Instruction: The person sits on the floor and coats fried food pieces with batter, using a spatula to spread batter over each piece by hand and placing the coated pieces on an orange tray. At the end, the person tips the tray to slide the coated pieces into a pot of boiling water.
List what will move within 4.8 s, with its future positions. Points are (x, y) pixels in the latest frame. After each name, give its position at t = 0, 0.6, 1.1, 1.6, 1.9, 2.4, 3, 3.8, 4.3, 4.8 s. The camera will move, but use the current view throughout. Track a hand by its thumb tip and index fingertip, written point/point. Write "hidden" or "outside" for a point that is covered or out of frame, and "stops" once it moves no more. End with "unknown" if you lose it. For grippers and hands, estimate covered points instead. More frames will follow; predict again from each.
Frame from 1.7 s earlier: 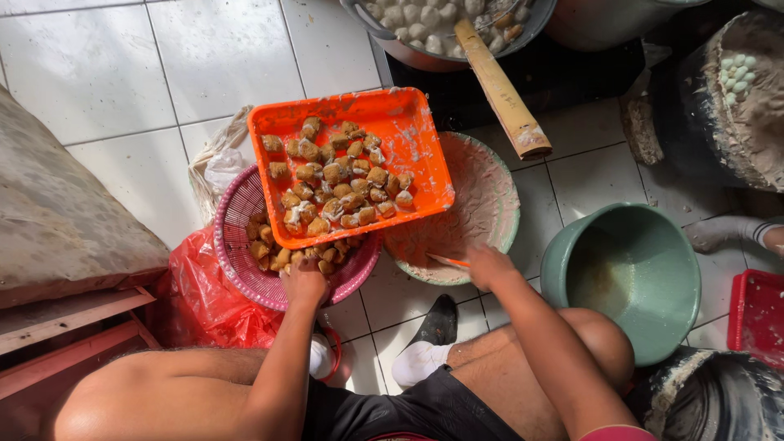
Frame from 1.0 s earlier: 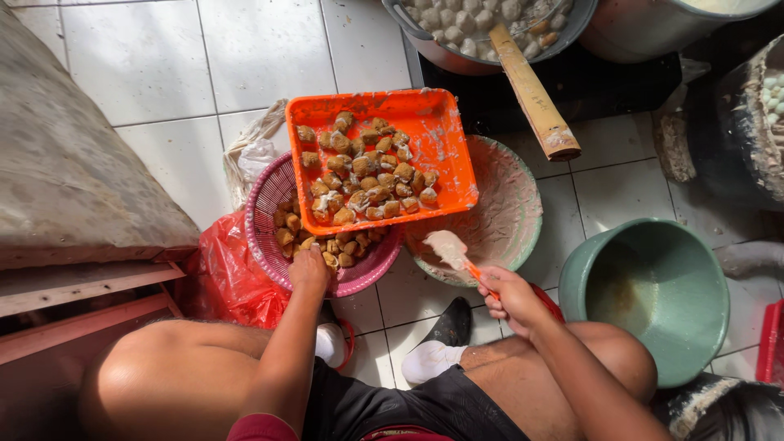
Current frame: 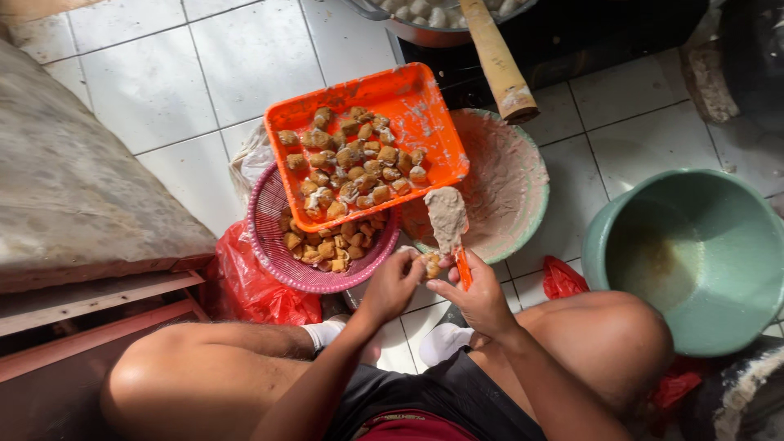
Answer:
orange spatula: (454, 243) (457, 238) (441, 245) (453, 245) (453, 255) (465, 254) stops
wire skimmer with bamboo handle: (485, 34) (485, 34) (485, 34) (485, 34) (485, 34) (485, 34) (456, 13) (467, 0) (499, 10) (754, 178)
fried tofu piece: (431, 265) (435, 275) (420, 228) (432, 238) (422, 235) (322, 120) stops
left hand: (419, 257)/(417, 262) (431, 275)/(431, 273) (412, 232)/(386, 203) (420, 260)/(394, 202) (422, 245)/(403, 201) (363, 147)/(321, 122) (347, 236)/(338, 207) (358, 241)/(359, 222) (358, 245)/(360, 228) (361, 252)/(366, 235)
right hand: (435, 282)/(444, 267) (446, 268)/(448, 269) (463, 260)/(441, 269) (477, 258)/(478, 249) (475, 264)/(480, 255) (484, 238)/(491, 230) (446, 44)/(446, 57) (475, 53)/(467, 59) (531, 74)/(511, 80) outside/(771, 326)

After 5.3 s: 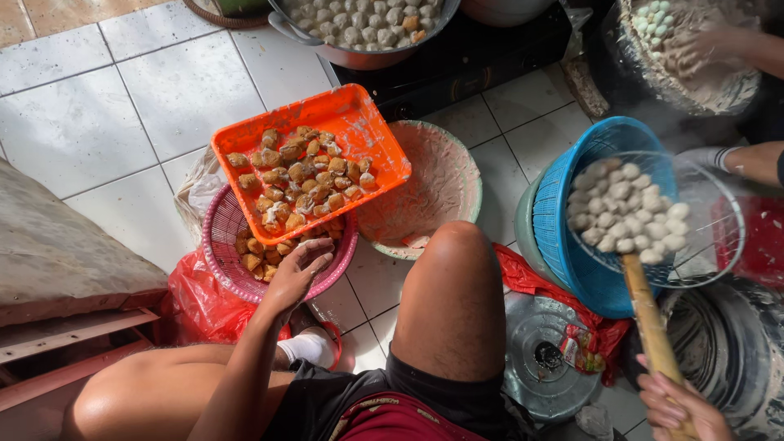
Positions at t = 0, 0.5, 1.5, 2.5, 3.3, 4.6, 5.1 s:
wire skimmer with bamboo handle: (637, 279) (654, 270) (705, 235) outside (370, 19) (416, 26) (583, 142)
left hand: (328, 257)/(331, 243) (323, 260)/(327, 245) (321, 258)/(324, 245) (348, 267)/(352, 252) (350, 268)/(355, 254) (335, 259)/(339, 250) (328, 269)/(335, 257)
right hand: (660, 376)/(638, 358) (614, 381)/(630, 376) (623, 346)/(635, 319) (411, 53)/(425, 66) (394, 64)/(393, 71) (454, 82)/(444, 89) (634, 254)/(604, 243)

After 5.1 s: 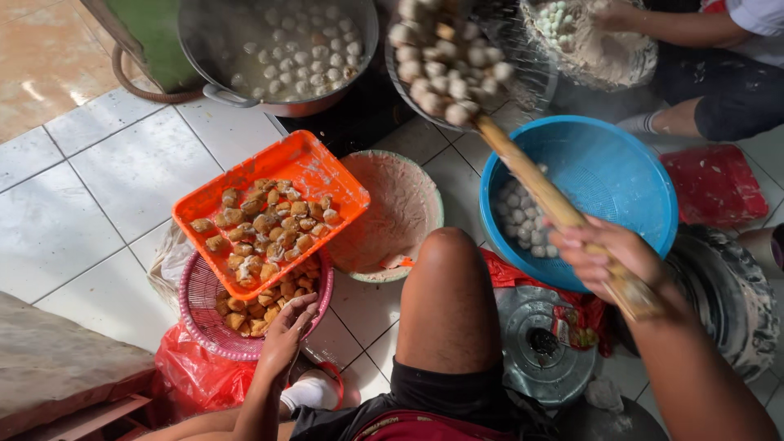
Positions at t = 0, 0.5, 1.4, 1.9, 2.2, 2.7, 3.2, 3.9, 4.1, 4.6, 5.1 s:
wire skimmer with bamboo handle: (500, 141) (645, 216) outside (346, 12) (331, 69) (280, 72) (303, 72) (357, 73) (425, 93) (611, 220) (657, 192)
left hand: (310, 309)/(315, 296) (315, 310)/(320, 299) (331, 305)/(333, 294) (344, 301)/(346, 293) (347, 299)/(349, 291) (343, 300)/(344, 293) (341, 302)/(342, 293) (330, 299)/(332, 289) (324, 302)/(328, 292) (323, 317)/(326, 306) (325, 319)/(329, 308)
right hand: (573, 229)/(548, 224) (639, 319)/(659, 307) (417, 103)/(436, 82) (369, 101)/(380, 102) (357, 104)/(361, 114) (316, 90)/(305, 100) (328, 99)/(321, 105) (418, 108)/(395, 115) (515, 160)/(481, 159) (606, 329)/(602, 312) (628, 341)/(659, 319)

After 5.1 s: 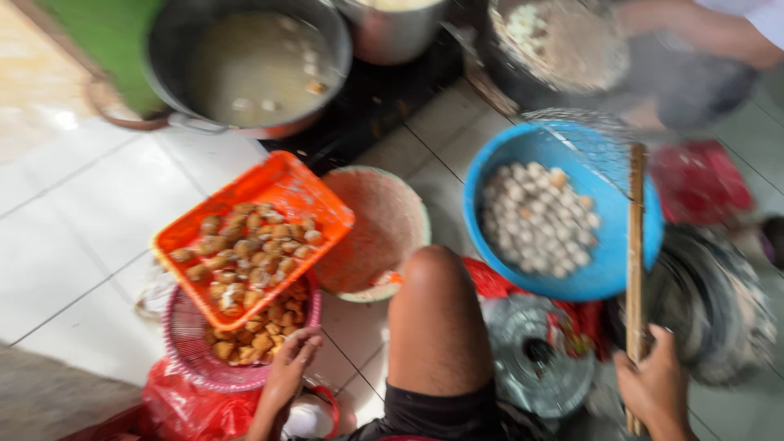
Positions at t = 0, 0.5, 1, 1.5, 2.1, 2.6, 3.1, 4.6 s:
wire skimmer with bamboo handle: (636, 196) outside (272, 28) (254, 82) (245, 77) (277, 96) (442, 128) (765, 273)
left hand: (314, 342)/(318, 330) (331, 328)/(333, 317) (341, 323)/(340, 312) (349, 322)/(349, 314) (345, 323)/(344, 313) (342, 326)/(342, 316) (331, 338)/(333, 326) (303, 358)/(306, 345)
right hand: (618, 347)/(647, 323) (407, 156)/(416, 133) (355, 124)/(363, 100) (329, 116)/(326, 128) (343, 108)/(317, 118) (370, 115)/(341, 123) (579, 224)/(545, 222) (657, 349)/(707, 348)

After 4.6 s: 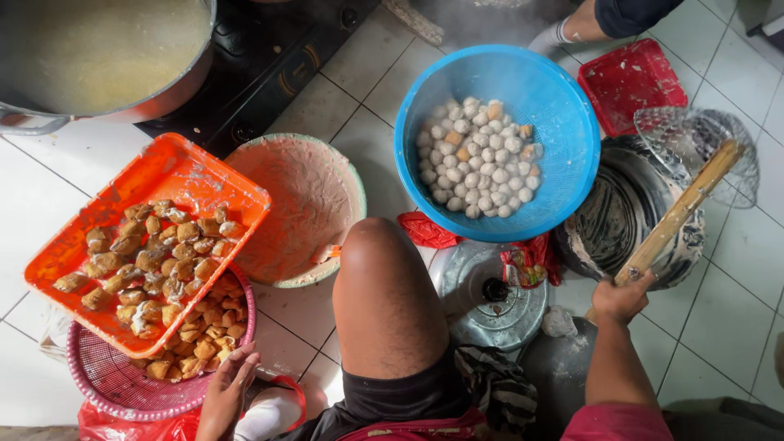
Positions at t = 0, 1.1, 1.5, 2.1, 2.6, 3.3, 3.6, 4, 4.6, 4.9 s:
orange spatula: (331, 251) (331, 251) (321, 253) (297, 274) (318, 265) (315, 242) (313, 244) (304, 255) (296, 255) (302, 260)
wire skimmer with bamboo handle: (703, 184) hidden hidden (552, 274) stops
fried tofu piece: hidden hidden hidden hidden (168, 356) (312, 279) (312, 280) (292, 277) (274, 273) (279, 271)
left hand: (252, 359)/(255, 343) (244, 342)/(232, 351) (201, 344)/(198, 340) (195, 363)/(165, 358) (185, 353)/(170, 351) (320, 287)/(295, 281) (304, 291)/(301, 272) (279, 277)/(286, 280) (269, 297)/(241, 261) (280, 277)/(266, 260)
right hand: (607, 273)/(652, 264) (362, 250)/(360, 230) (349, 250)/(342, 240) (313, 273)/(304, 268) (337, 270)/(330, 267) (316, 274)/(314, 268) (315, 277)/(314, 270) (310, 278)/(310, 279) (317, 259)/(318, 252) (321, 266)/(326, 254)

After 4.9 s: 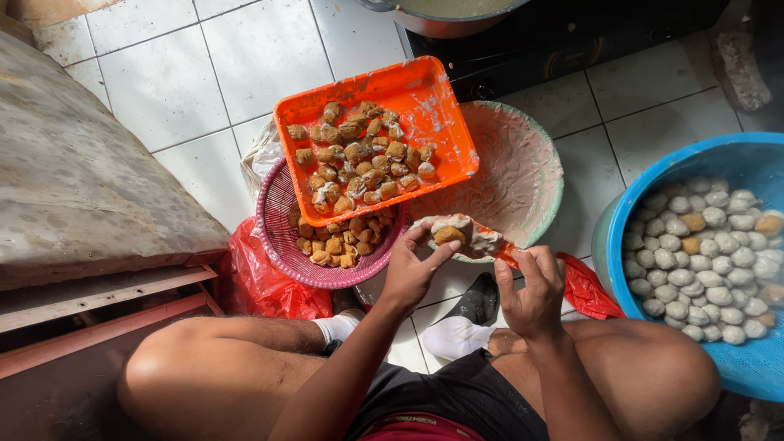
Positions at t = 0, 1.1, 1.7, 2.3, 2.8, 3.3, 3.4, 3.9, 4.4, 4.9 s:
orange spatula: (496, 249) (490, 233) (451, 247) (497, 235) (509, 230) (519, 229) (522, 229) (489, 238) (503, 241) (504, 245)
fried tofu piece: (448, 234) (449, 145) stops
fried tofu piece: hidden hidden hidden (373, 243) (473, 254) (482, 261) (481, 264) (468, 224) (457, 242) (434, 229)
left hand: (457, 245)/(452, 220) (366, 259)/(369, 247) (326, 244)/(322, 241) (380, 252)/(379, 239) (468, 284)/(476, 270) (476, 266)/(472, 250) (475, 258)/(476, 254) (465, 243)/(463, 229) (462, 259)/(463, 220) (448, 244)/(448, 217)
right hand: (500, 261)/(509, 254) (508, 246)/(502, 238) (463, 253)/(457, 245) (499, 251)/(498, 261) (486, 260)/(490, 258) (495, 262)/(500, 254) (495, 261)/(500, 255) (507, 257)/(488, 261) (515, 255)/(516, 245) (517, 258)/(523, 250)

